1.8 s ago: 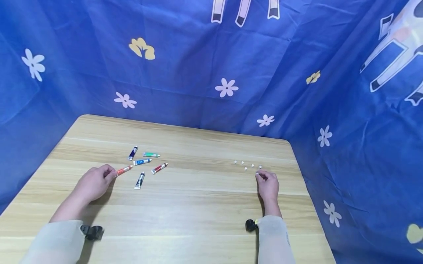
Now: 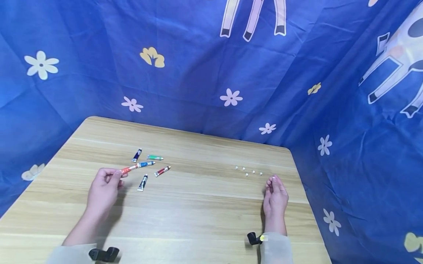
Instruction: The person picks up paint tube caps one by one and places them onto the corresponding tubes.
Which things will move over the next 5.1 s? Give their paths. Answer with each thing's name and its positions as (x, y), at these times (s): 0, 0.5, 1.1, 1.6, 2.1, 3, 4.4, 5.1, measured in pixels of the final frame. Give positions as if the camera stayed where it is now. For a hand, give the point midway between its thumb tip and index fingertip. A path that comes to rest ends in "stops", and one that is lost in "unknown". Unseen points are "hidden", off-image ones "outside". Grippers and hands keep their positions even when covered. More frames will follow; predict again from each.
orange paint tube: (128, 169) (143, 171) (157, 172) (167, 177) (178, 184) (186, 190) (189, 193) (189, 194)
small white cap: (274, 176) (262, 174) (248, 173) (233, 174) (216, 181) (196, 189) (199, 194) (198, 194)
left hand: (108, 174) (123, 175) (137, 174) (148, 179) (158, 185) (166, 191) stops
right hand: (263, 176) (252, 173) (237, 173) (221, 175) (205, 182) (184, 190) (188, 196) (184, 196)

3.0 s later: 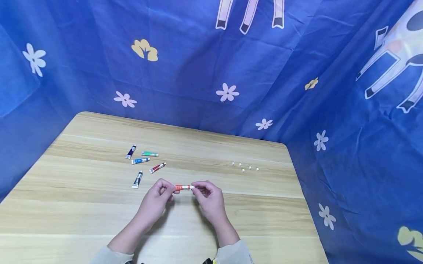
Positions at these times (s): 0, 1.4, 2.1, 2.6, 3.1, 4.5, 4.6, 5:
orange paint tube: (182, 188) (186, 191) (185, 192) (185, 191) (189, 193) (192, 190) (192, 189) (190, 184)
left hand: (162, 190) (167, 192) (165, 191) (166, 191) (172, 192) (177, 192) (177, 191) (175, 187)
right hand: (180, 189) (184, 194) (180, 195) (181, 194) (186, 195) (188, 194) (190, 194) (200, 190)

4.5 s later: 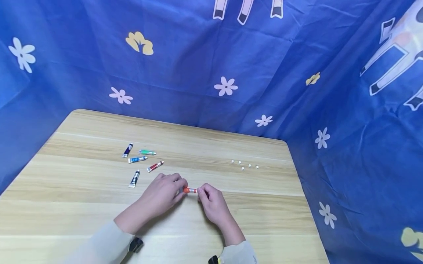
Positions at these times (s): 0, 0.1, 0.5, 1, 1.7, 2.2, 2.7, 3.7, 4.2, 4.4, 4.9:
orange paint tube: (190, 190) (190, 189) (187, 184) (188, 178) (191, 169) (190, 161) (190, 157) stops
small white cap: (197, 191) (197, 189) (195, 183) (196, 178) (197, 168) (197, 161) (197, 157) stops
left hand: (175, 192) (175, 191) (172, 186) (172, 180) (174, 170) (174, 162) (175, 158) (157, 158) (138, 165) (132, 170) (123, 179)
right hand: (186, 194) (188, 193) (199, 189) (228, 179) (251, 169) (249, 166) (247, 165) (247, 166) (250, 165) stops

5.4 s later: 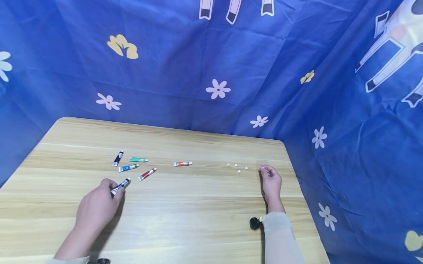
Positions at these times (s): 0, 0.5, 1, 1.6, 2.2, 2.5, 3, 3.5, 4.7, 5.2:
dark blue paint tube: (120, 186) (124, 181) (130, 178) (138, 179) (146, 178) (154, 181) (165, 184) (173, 185) (182, 191) (183, 191)
small white cap: (261, 166) (263, 166) (267, 166) (272, 166) (256, 167) (245, 170) (230, 174) (213, 180) (194, 188) (195, 189)
left hand: (106, 189) (111, 185) (117, 182) (125, 182) (129, 179) (138, 182) (148, 185) (157, 184) (167, 190) (168, 192)
right hand: (251, 168) (252, 167) (256, 167) (261, 167) (245, 167) (234, 170) (218, 174) (202, 180) (182, 188) (182, 190)

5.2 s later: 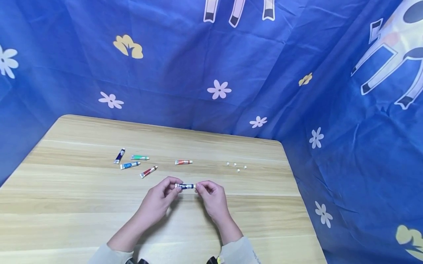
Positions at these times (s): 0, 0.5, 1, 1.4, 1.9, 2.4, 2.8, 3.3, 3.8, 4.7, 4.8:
dark blue paint tube: (186, 186) (188, 189) (187, 191) (187, 189) (188, 190) (187, 190) (186, 190) (188, 192) (188, 193) (190, 196) (190, 196)
small white cap: (196, 186) (197, 189) (197, 190) (197, 189) (197, 190) (196, 190) (196, 190) (197, 191) (197, 193) stops
left hand: (170, 188) (172, 191) (172, 192) (171, 191) (171, 191) (171, 192) (171, 193) (172, 195) (173, 196) (175, 200) (175, 199)
right hand: (184, 187) (185, 191) (189, 188) (184, 189) (183, 193) (184, 193) (184, 192) (185, 192) (185, 195) stops

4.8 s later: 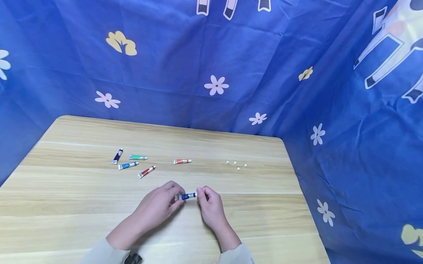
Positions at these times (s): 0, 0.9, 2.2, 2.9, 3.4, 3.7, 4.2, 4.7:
dark blue paint tube: (188, 197) (182, 190) (180, 176) (180, 171) stops
small white cap: (196, 194) (190, 190) (188, 175) (188, 171) (190, 169) stops
left hand: (172, 200) (166, 193) (164, 179) (164, 172) (166, 170) (166, 170) (162, 171) (153, 173)
right hand: (185, 196) (195, 191) (231, 174) (230, 170) (229, 169) stops

